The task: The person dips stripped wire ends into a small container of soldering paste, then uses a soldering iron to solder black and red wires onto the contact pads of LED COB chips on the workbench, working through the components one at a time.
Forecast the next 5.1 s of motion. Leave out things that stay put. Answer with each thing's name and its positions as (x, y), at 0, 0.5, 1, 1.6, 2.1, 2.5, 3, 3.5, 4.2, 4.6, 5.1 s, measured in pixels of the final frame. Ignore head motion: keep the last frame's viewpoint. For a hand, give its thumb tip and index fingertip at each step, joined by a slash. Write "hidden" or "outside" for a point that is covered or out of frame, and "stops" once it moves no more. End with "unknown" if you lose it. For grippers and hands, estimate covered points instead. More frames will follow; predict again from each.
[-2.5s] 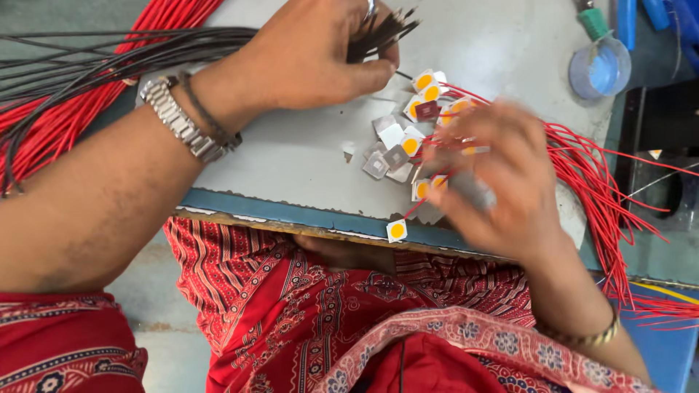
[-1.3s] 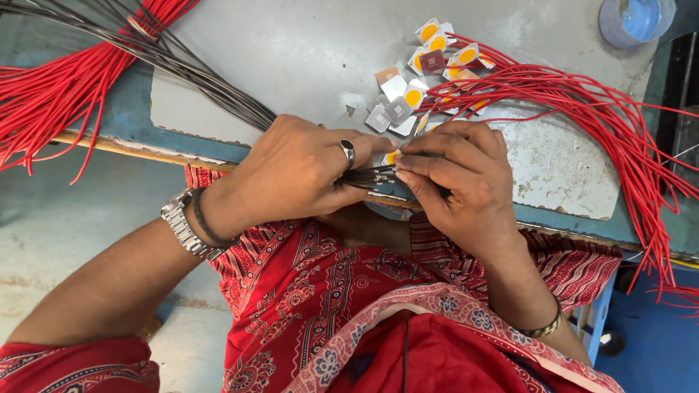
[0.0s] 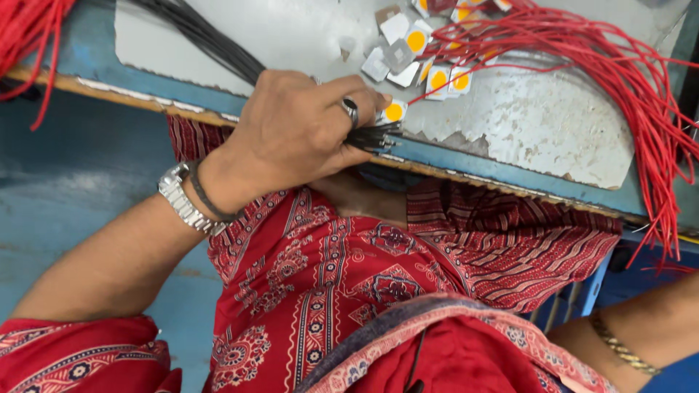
bundle of black wires: (224, 49) (252, 73) (220, 42) (217, 52) (223, 67) (224, 76) (218, 75) (212, 75) (197, 71) (196, 69) (188, 58)
yellow and blue soldering iron: hidden hidden (679, 170) (593, 157) (579, 166) (570, 185) (584, 174) (543, 182) outside outside outside
left hand: (365, 155)/(375, 107) (370, 152)/(367, 121) (368, 146)/(373, 104) (363, 155)/(365, 105) (365, 169)/(364, 120) (366, 174)/(364, 129) (361, 172)/(362, 125) (352, 172)/(358, 127) (339, 173)/(343, 129) (322, 149)/(317, 130) (317, 145)/(311, 131)

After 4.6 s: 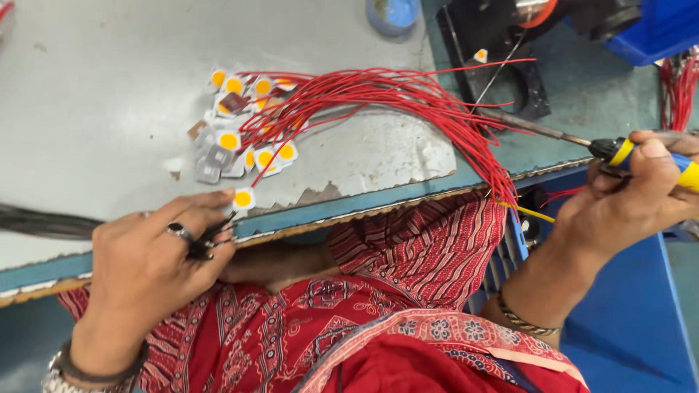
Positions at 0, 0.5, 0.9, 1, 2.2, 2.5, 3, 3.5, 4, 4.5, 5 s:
bundle of black wires: (60, 225) (49, 219) (46, 218) (46, 217) (61, 216) (61, 217) (59, 216) (58, 216) (58, 216) (53, 215) (53, 226)
yellow and blue soldering iron: (644, 159) (480, 53) (436, 8) (434, 5) (603, 182) (569, 174) (547, 167) (543, 167) (547, 168) (546, 171) (490, 165)
left hand: (227, 235)/(213, 221) (221, 233)/(208, 224) (227, 235)/(211, 223) (228, 232)/(212, 222) (231, 223)/(214, 224) (233, 223)/(214, 226) (238, 232)/(210, 228) (239, 237)/(211, 227) (240, 232)/(209, 226) (242, 227)/(216, 218) (249, 228)/(234, 203)
right hand: (658, 147)/(645, 153) (449, 50)/(465, 27) (427, 55)/outside (437, 45)/outside (633, 193)/(606, 169) (603, 172)/(568, 168) (576, 162)/(546, 160) (571, 163)/(544, 161) (577, 164)/(548, 161) (572, 165)/(543, 164) (509, 165)/(496, 155)

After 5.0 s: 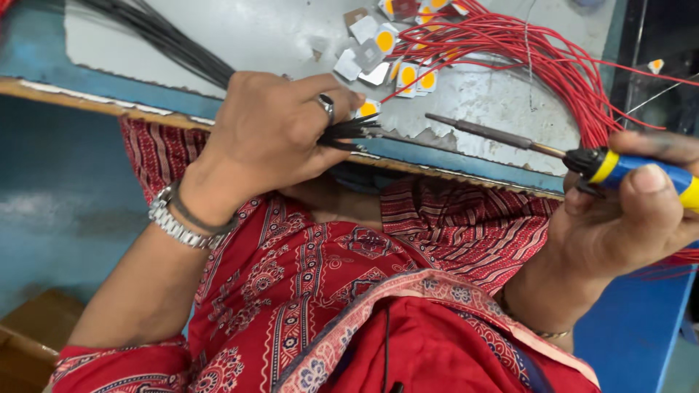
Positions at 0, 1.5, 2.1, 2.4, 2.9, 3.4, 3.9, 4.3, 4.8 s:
bundle of black wires: (191, 55) (191, 52) (194, 44) (234, 37) (205, 29) outside outside outside (92, 0)
yellow and blue soldering iron: (626, 172) (557, 124) (641, 130) (665, 137) outside (604, 23) outside outside outside
white and yellow LED chip: (367, 109) (367, 109) (367, 109) (367, 109) (385, 105) outside outside outside outside
left hand: (349, 139)/(350, 108) (352, 150)/(343, 117) (358, 146)/(357, 107) (365, 137)/(369, 113) (360, 123)/(361, 112) outside outside outside (318, 1)/(282, 18)
right hand: (657, 178)/(635, 165) (543, 113)/(541, 105) (671, 132)/(649, 113) outside/(668, 110) outside (545, 15)/outside (363, 55)/outside (374, 82)/outside (379, 47)/outside

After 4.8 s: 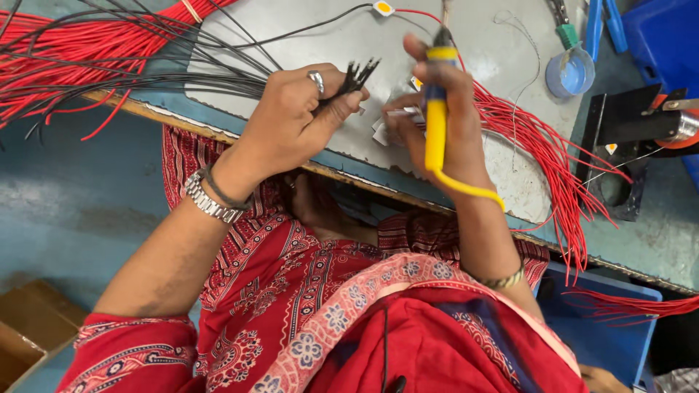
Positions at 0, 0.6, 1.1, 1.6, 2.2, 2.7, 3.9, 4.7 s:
bundle of black wires: (224, 84) (222, 83) (223, 82) (224, 82) (230, 61) (219, 56) (210, 57) (147, 69)
yellow and blue soldering iron: (439, 82) (433, 72) (437, 70) (463, 66) (439, 53) (420, 62) (585, 149) (517, 134)
left hand: (360, 99)/(335, 103) (356, 98)/(324, 105) (360, 101)/(340, 103) (359, 104)/(355, 92) (357, 87)/(357, 67) (351, 108)/(345, 95) (346, 123)/(356, 109) (351, 123)/(364, 102)
right hand: (392, 122)/(424, 78) (395, 108)/(412, 63) (403, 107)/(420, 60) (400, 106)/(447, 54) (395, 86)/(427, 50) (385, 102)/(411, 50) (589, 174)/(580, 149) (496, 122)/(502, 121)

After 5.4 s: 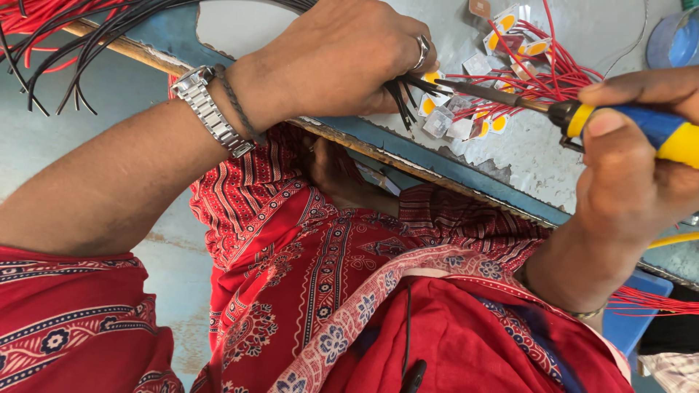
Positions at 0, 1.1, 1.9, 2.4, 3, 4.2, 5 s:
bundle of black wires: (164, 4) outside (151, 27) (132, 47) (231, 4) (231, 15) (242, 7)
yellow and blue soldering iron: (628, 126) (626, 122) (513, 78) (510, 41) (493, 53) (651, 165) (587, 151)
white and yellow LED chip: (431, 76) (431, 76) (438, 48) (442, 29) stops
right hand: (607, 114)/(602, 109) (603, 109)/(596, 105) (450, 105)/(498, 66) (453, 53)/(495, 16) (443, 77)/(474, 47) (628, 157)/(641, 138) (579, 137)/(584, 136)

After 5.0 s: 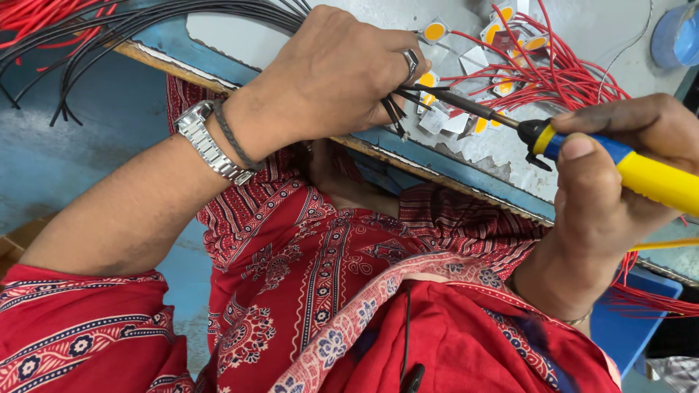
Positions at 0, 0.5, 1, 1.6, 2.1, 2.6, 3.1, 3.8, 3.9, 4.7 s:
bundle of black wires: (235, 9) (235, 6) (133, 16) (98, 45) outside (244, 3) (240, 3) (211, 8) (229, 16) (242, 9)
yellow and blue soldering iron: (590, 151) (598, 144) (626, 137) (633, 130) (600, 130) (594, 126) (644, 106) (491, 74) (491, 73) (481, 76)
left hand: (394, 93)/(395, 76) (395, 91)/(388, 75) (391, 79)/(399, 65) (400, 79)/(390, 68) (400, 85)/(381, 77) (396, 89)/(385, 78) (395, 90)/(392, 74) (409, 21)/(405, 5) (406, 47)/(409, 20) (387, 94)/(397, 80)
right hand: (581, 136)/(587, 136) (585, 125)/(596, 124) (624, 117)/(616, 125) (634, 110)/(619, 110) (592, 109)/(587, 109) (593, 107)/(586, 106) (649, 102)/(638, 85) (437, 96)/(477, 67) (436, 95)/(479, 68) (432, 98)/(470, 71)

